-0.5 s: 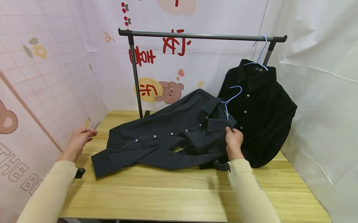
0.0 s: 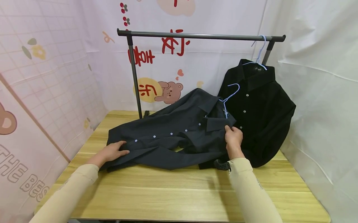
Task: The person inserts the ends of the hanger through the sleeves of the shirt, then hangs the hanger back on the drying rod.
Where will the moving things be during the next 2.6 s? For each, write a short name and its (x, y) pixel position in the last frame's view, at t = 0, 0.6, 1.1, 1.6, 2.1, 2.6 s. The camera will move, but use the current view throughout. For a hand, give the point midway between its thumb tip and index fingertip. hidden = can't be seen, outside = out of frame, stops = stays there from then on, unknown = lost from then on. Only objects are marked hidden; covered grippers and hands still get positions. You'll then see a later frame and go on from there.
dark gray button-up shirt: (173, 133) (179, 127) (176, 137) stops
light blue clothes hanger: (224, 102) (231, 90) (225, 94) (224, 94) (223, 94) (221, 93)
left hand: (126, 149) (108, 133) (111, 147) (117, 143) (121, 132) (130, 94)
right hand: (228, 128) (236, 118) (233, 120) (232, 121) stops

